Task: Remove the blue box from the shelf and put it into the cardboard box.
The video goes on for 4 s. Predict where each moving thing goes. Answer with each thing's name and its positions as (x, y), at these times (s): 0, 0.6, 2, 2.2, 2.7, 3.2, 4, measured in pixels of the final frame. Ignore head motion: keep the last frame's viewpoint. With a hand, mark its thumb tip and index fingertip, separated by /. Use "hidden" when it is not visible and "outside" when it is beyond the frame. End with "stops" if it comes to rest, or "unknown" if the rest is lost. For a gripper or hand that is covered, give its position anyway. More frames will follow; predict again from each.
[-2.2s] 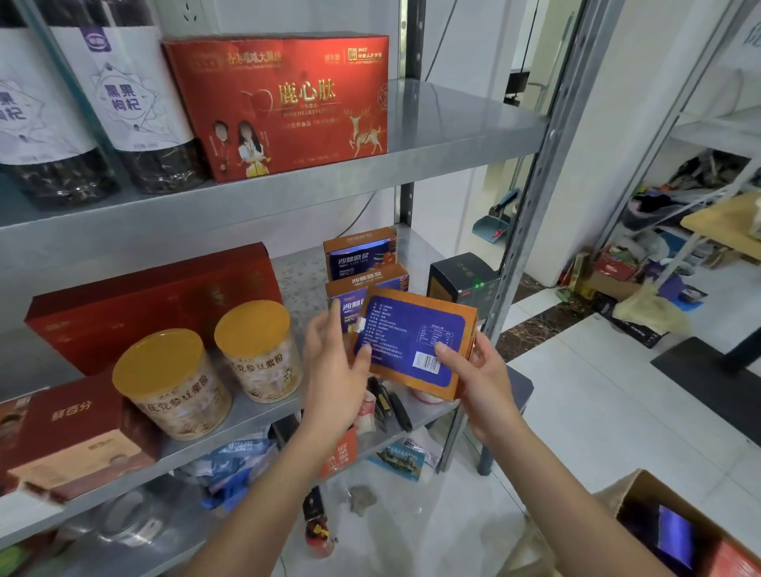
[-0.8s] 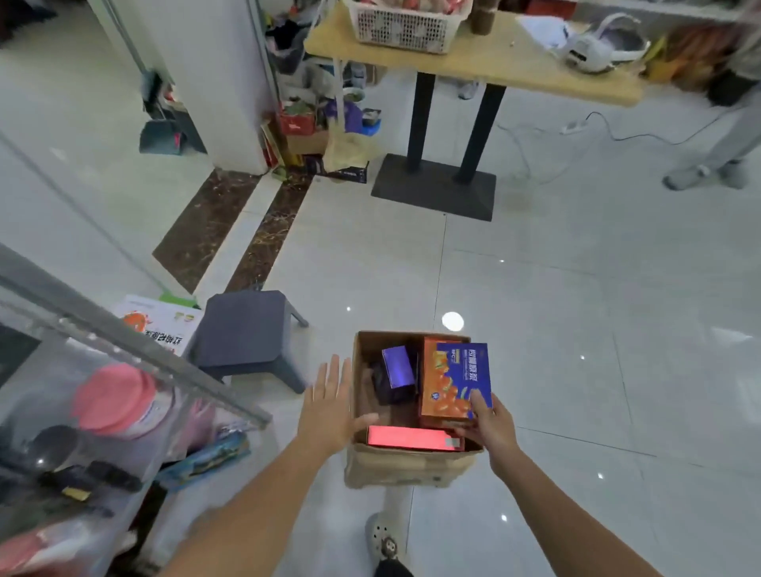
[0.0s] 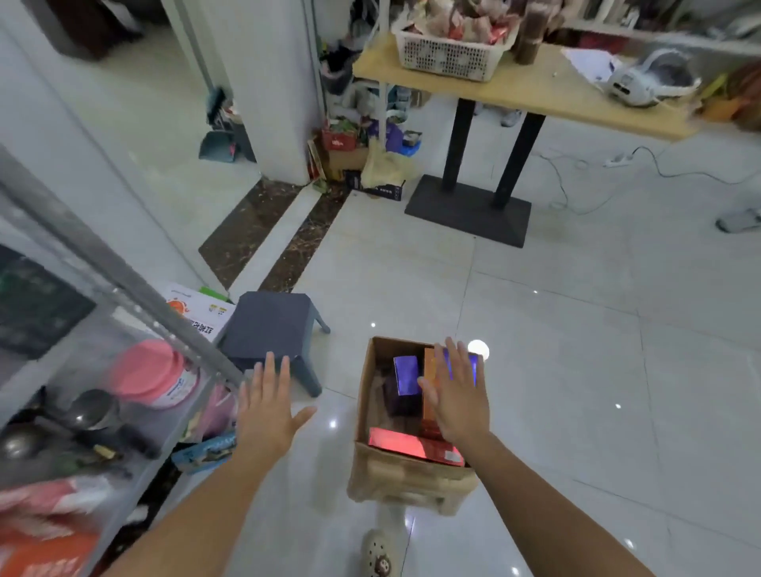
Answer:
left hand: (314, 397)/(280, 352) outside outside outside outside outside outside
right hand: (424, 372)/(442, 340) outside outside outside outside outside outside

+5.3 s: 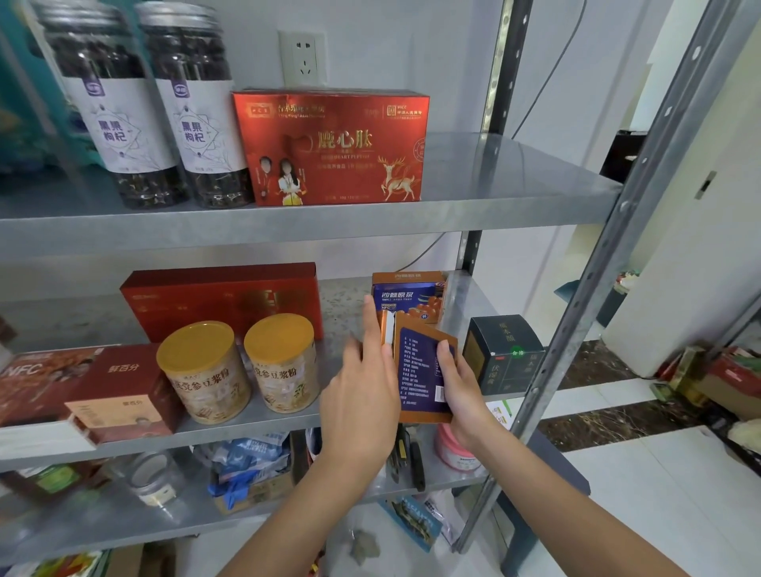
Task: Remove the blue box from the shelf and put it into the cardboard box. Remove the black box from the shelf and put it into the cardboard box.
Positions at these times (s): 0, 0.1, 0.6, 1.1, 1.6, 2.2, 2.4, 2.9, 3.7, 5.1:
blue and orange box: (419, 369) (419, 367) (406, 366) (405, 374) (517, 498) outside outside outside outside hidden
black box with gold lettering: (503, 353) (503, 353) (503, 353) (503, 353) (503, 353) (503, 353) (503, 353) (503, 353) (503, 353) (415, 355)
left hand: (395, 348)/(364, 293) (392, 344)/(364, 291) (386, 350)/(349, 302) (381, 357)/(371, 327) (496, 502)/(496, 443) outside outside outside (571, 516)/(561, 452) (354, 355)/(325, 298)
right hand: (435, 343)/(423, 344) (435, 342)/(424, 343) (427, 341)/(436, 336) (406, 386)/(437, 345) (542, 500)/(580, 437) outside outside outside (677, 530)/(700, 490) (413, 350)/(430, 309)

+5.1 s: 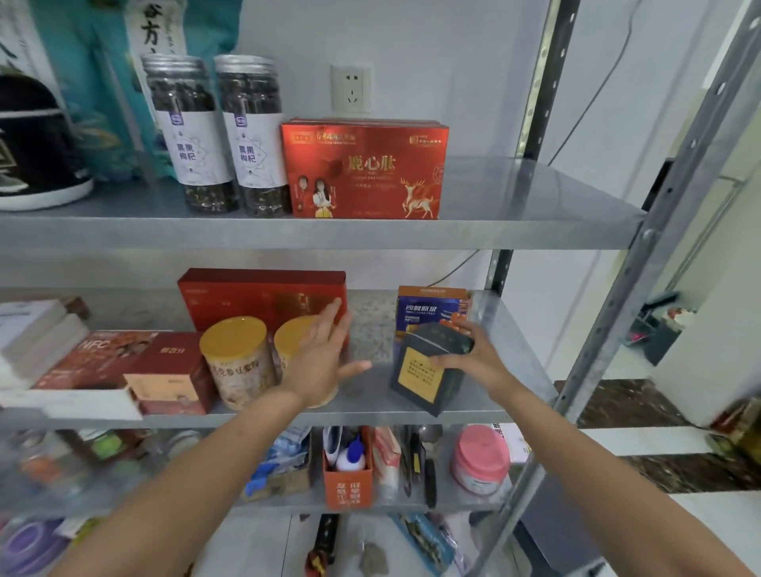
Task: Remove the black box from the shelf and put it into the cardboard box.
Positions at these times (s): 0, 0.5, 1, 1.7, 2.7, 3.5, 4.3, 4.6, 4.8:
black box with gold lettering: (430, 366) (424, 358) (444, 376) (423, 365) (435, 372) (449, 384) outside outside outside
left hand: (371, 360)/(350, 305) (440, 372)/(397, 312) (433, 403)/(411, 304) (417, 390)/(441, 360) (438, 400)/(403, 357) (456, 401)/(456, 390) outside outside outside
right hand: (428, 362)/(449, 324) (449, 354)/(463, 337) (457, 406)/(470, 327) (456, 348)/(434, 355) (459, 365)/(472, 338) (480, 368)/(467, 368) outside outside outside

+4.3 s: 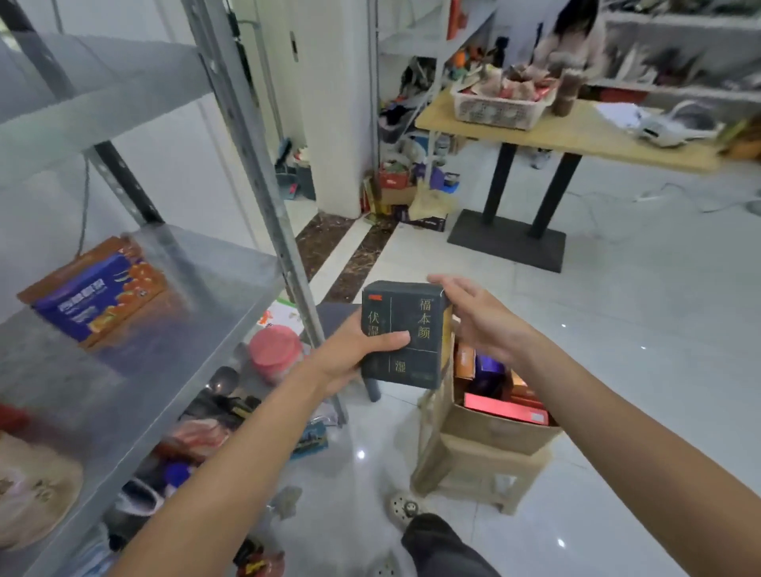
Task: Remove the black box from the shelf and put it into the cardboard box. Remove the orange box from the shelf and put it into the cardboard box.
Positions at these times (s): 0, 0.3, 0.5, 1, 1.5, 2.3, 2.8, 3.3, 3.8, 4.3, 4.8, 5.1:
blue and orange box: (95, 292) (95, 292) (95, 292) (95, 292) (95, 292) (95, 292) (95, 292) (102, 286) (118, 311) (148, 392) (181, 487) (226, 442)
black box with gold lettering: (404, 333) (484, 354) (486, 360) (493, 373) (493, 373) hidden hidden hidden hidden hidden hidden hidden
left hand: (414, 345)/(404, 310) (499, 357)/(478, 328) (497, 358)/(485, 350) (503, 374)/(494, 369) (501, 376)/(479, 363) outside outside outside (38, 408)/outside (179, 420)/(147, 409) (214, 472)/(139, 453) (228, 447)/(193, 425)
right hand: (437, 276)/(420, 280) (497, 350)/(509, 310) (538, 354)/(553, 342) (522, 377)/(531, 352) (522, 377)/(532, 354) (123, 349)/(124, 300) (115, 330)/(90, 279) (131, 302)/(106, 251) (169, 297)/(132, 286) (210, 360)/(154, 286) (252, 400)/(275, 390) (270, 379)/(292, 379)

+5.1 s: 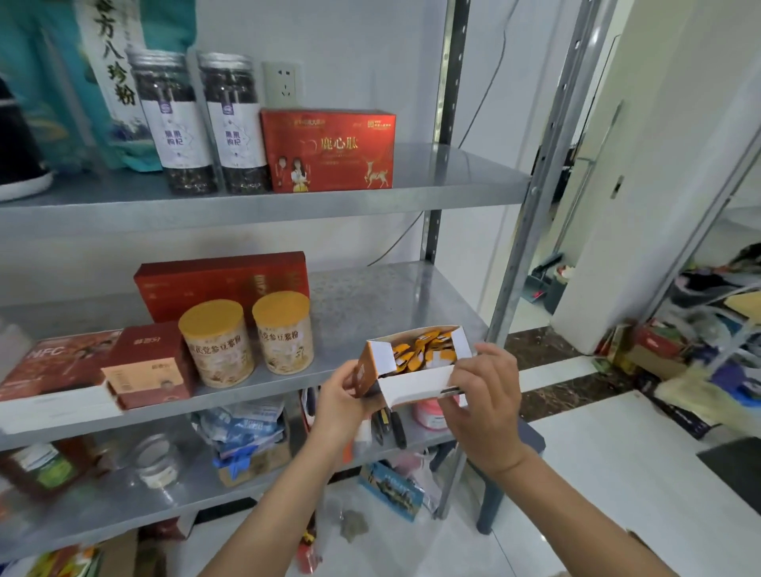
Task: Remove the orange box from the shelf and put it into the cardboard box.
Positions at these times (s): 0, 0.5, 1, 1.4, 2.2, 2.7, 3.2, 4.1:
blue and orange box: (411, 363) (417, 343) (417, 330) (418, 322) (411, 323) (431, 326) (435, 341) (532, 353)
left hand: (384, 397)/(380, 368) (365, 339)/(380, 327) (368, 326)/(378, 298) (378, 321)/(377, 287) (369, 318)/(376, 284) (389, 346)/(364, 282) (381, 319)/(385, 307) (467, 306)/(499, 336)
right hand: (440, 368)/(454, 374) (458, 362)/(449, 356) (463, 366)/(454, 362) (465, 332)/(476, 301) (476, 310)/(476, 310) (487, 321)/(487, 310) (494, 310)/(494, 292) (569, 361)/(576, 352)

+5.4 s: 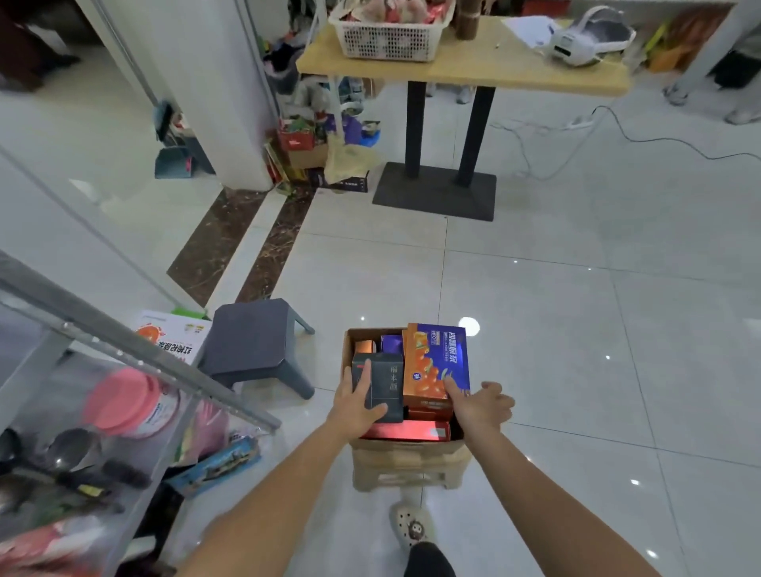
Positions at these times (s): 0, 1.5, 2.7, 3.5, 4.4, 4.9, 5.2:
blue and orange box: (435, 363) (426, 368) outside outside outside outside outside
black box with gold lettering: (378, 387) (378, 387) outside outside outside outside outside
open cardboard box: (404, 399) (406, 422) outside outside outside outside outside
left hand: (387, 401)/(364, 356) (367, 450)/(351, 414) outside outside outside outside outside
right hand: (445, 376)/(481, 388) (434, 454)/(452, 401) outside outside outside outside outside/(420, 576)

